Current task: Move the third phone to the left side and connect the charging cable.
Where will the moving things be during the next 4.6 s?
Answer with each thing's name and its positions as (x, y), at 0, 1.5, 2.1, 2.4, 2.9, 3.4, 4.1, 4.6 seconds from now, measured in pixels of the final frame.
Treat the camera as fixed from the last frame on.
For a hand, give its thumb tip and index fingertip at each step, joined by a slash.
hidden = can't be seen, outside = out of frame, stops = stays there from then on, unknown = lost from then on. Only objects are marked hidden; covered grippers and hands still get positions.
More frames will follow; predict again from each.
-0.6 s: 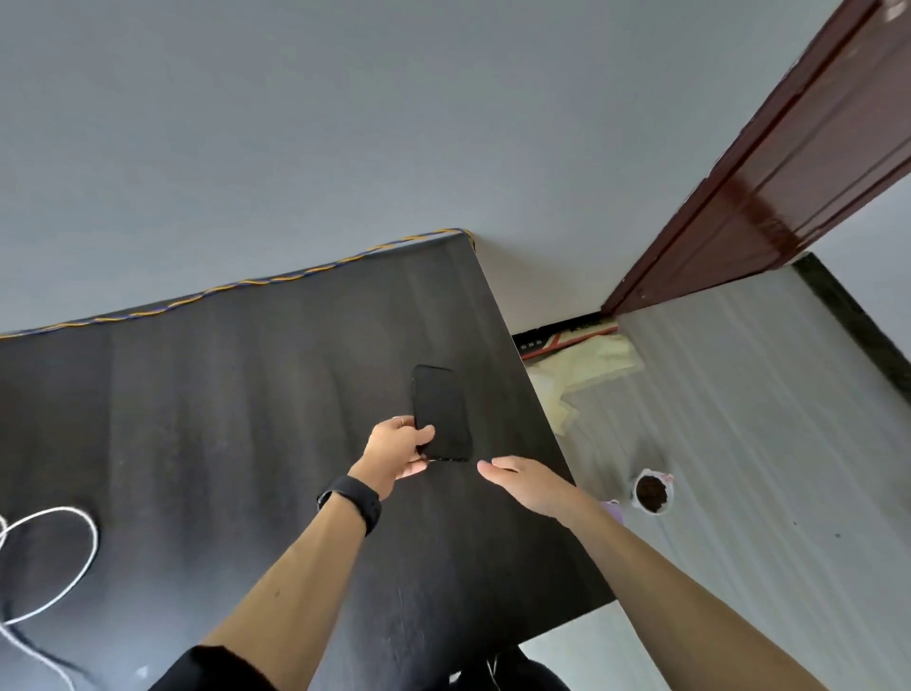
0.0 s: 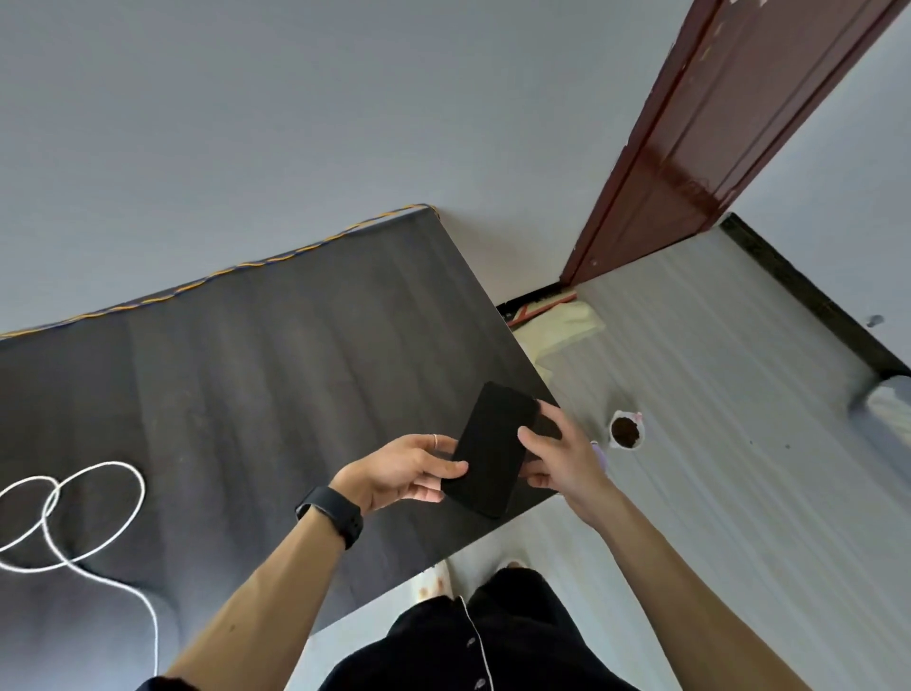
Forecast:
black smartphone: (490, 449) outside outside outside outside outside outside outside
white looped charging cable: (67, 563) (67, 563) (58, 571) (12, 602) outside outside (7, 619) (6, 640)
left hand: (466, 470)/(471, 457) outside outside outside outside outside outside outside
right hand: (517, 431)/(527, 408) outside outside outside outside outside outside outside

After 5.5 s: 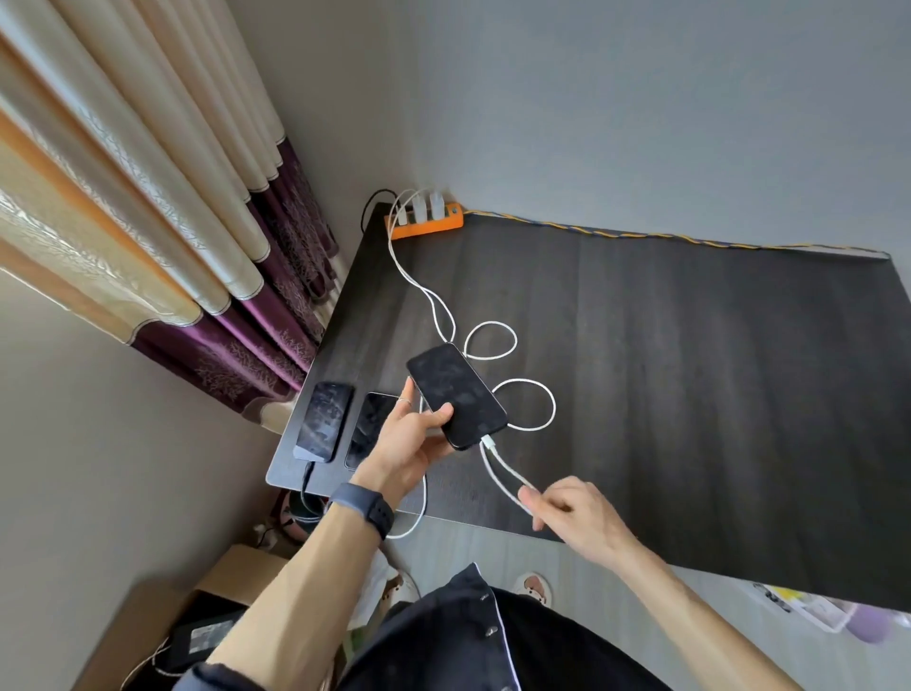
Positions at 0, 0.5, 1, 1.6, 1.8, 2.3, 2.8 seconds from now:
black smartphone: (457, 396) (454, 468) (470, 452) (446, 439) (445, 440) (444, 439) (439, 447)
white looped charging cable: (511, 426) (492, 404) (531, 384) stops
left hand: (458, 417)/(445, 368) (445, 480)/(430, 428) (448, 465)/(442, 425) (466, 473)/(442, 437) (461, 474)/(441, 436) (458, 475)/(440, 436) (478, 489)/(467, 456)
right hand: (526, 478)/(537, 528) (539, 451)/(537, 427) (560, 492)/(561, 474) (549, 537)/(550, 479) (551, 537)/(552, 478) (555, 538)/(547, 482) (566, 542)/(571, 497)

